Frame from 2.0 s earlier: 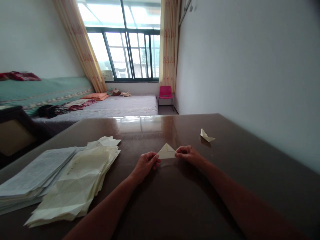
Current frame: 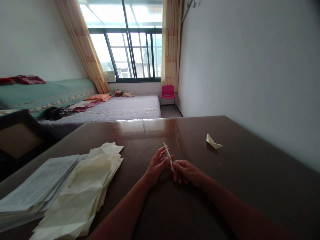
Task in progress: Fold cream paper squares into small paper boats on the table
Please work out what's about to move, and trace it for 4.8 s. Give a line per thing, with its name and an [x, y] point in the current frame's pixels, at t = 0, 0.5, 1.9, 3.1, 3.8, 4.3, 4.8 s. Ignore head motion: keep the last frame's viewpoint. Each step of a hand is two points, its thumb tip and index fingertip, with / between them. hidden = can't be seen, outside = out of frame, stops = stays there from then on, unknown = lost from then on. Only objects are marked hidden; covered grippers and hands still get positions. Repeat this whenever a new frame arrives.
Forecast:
cream folded paper boat: [169, 156] [174, 163] [171, 168] [170, 169] stops
left hand: [170, 159]/[168, 148] [173, 161]/[174, 153] [166, 170]/[167, 175] [164, 171]/[166, 171] [162, 165]/[163, 166] [163, 166]/[164, 167] [164, 168]/[164, 167]
right hand: [172, 162]/[173, 171] [174, 164]/[172, 155] [179, 167]/[176, 170] [174, 165]/[174, 169] [173, 163]/[172, 166] [172, 165]/[170, 164] [173, 165]/[171, 164]

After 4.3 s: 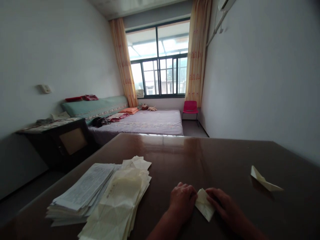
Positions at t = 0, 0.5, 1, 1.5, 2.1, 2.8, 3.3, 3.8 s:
cream folded paper boat: [205, 205] [205, 204] [205, 201] [205, 204] [205, 204] [205, 202] [209, 196] [206, 191]
left hand: [196, 195]/[196, 197] [198, 199]/[197, 197] [198, 195]/[195, 198] [199, 195]/[196, 194] [199, 204]/[198, 205] [198, 205]/[197, 206] [204, 195]/[206, 195] [202, 194]/[202, 190]
right hand: [208, 198]/[204, 196] [209, 197]/[205, 195] [210, 196]/[209, 199] [208, 194]/[205, 195] [223, 213]/[207, 200] [208, 199]/[213, 199] [209, 195]/[209, 192] [214, 196]/[212, 196]

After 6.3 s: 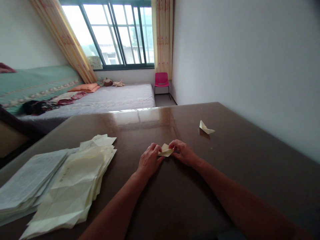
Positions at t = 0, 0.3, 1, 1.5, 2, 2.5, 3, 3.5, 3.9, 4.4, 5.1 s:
cream folded paper boat: [166, 151] [167, 152] [165, 148] [162, 147] [168, 155] [168, 157] [170, 157] [167, 154] stops
left hand: [164, 156]/[161, 153] [167, 159]/[162, 153] [164, 149]/[163, 147] [166, 150]/[167, 146] [168, 152]/[171, 154] [167, 151]/[171, 154] [168, 153]/[172, 149] [163, 153]/[164, 149] [164, 157]/[166, 158] [169, 158]/[167, 162] [170, 164]/[170, 161]
right hand: [172, 154]/[170, 150] [172, 161]/[168, 148] [168, 150]/[170, 154] [166, 156]/[165, 148] [167, 155]/[168, 150] [167, 158]/[167, 152] [168, 156]/[167, 151] [169, 153]/[168, 149] [173, 157]/[171, 156] [169, 157]/[171, 157] [171, 159]/[166, 153]

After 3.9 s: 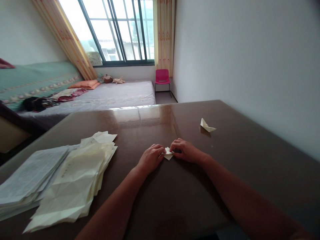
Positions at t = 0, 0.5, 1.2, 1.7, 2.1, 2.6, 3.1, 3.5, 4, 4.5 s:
left hand: [164, 154]/[166, 155] [169, 156]/[167, 159] [170, 161]/[170, 158] [168, 160]/[169, 159] [168, 158]/[168, 160] [166, 157]/[168, 156] [167, 158]/[167, 148] [164, 154]/[164, 156] [165, 149]/[166, 151] [164, 148]/[165, 151]
right hand: [173, 154]/[171, 153] [169, 155]/[171, 154] [171, 156]/[166, 151] [172, 160]/[166, 154] [171, 160]/[168, 157] [173, 157]/[170, 155] [168, 157]/[169, 152] [169, 154]/[168, 154] [168, 152]/[172, 153] [167, 154]/[170, 154]

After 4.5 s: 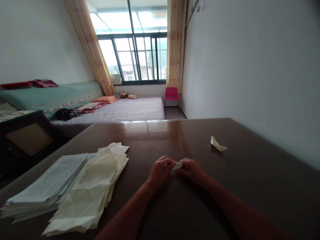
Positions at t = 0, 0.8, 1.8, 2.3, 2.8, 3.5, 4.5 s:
cream folded paper boat: [177, 166] [177, 164] [176, 167] [175, 161] [176, 159] [174, 159] [176, 165]
left hand: [175, 163]/[175, 167] [175, 163]/[176, 165] [174, 163]/[176, 165] [168, 158]/[170, 159] [168, 163]/[168, 158] [172, 164]/[169, 164] [175, 168]/[174, 167]
right hand: [177, 171]/[180, 171] [177, 167]/[183, 172] [178, 163]/[179, 166] [182, 158]/[182, 159] [184, 156]/[184, 158] [183, 157]/[184, 157] [180, 165]/[179, 167]

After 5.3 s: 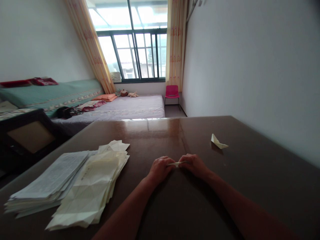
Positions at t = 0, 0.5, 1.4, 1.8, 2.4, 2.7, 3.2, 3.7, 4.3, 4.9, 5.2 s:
cream folded paper boat: [177, 164] [177, 164] [178, 163] [200, 140] [216, 139] [216, 140] stops
creased cream paper sheet: [90, 185] [90, 185] [90, 185] [90, 185] [90, 185] [90, 185] [96, 187] [169, 155] stops
left hand: [174, 166]/[175, 165] [174, 167]/[175, 166] [173, 166]/[174, 167] [172, 163]/[174, 154] [175, 170]/[181, 164] [166, 198]/[171, 184] [78, 223]/[85, 213] [169, 177]/[172, 175] [166, 163]/[161, 148] [163, 159]/[165, 155] [173, 168]/[177, 163]
right hand: [180, 165]/[180, 165] [180, 167]/[178, 165] [185, 165]/[184, 163] [207, 145]/[205, 145] [221, 144]/[221, 143] [218, 141]/[222, 132] [205, 145]/[201, 138] [186, 153]/[176, 148] [182, 157]/[180, 159] [181, 154]/[179, 154] [181, 154]/[179, 153]

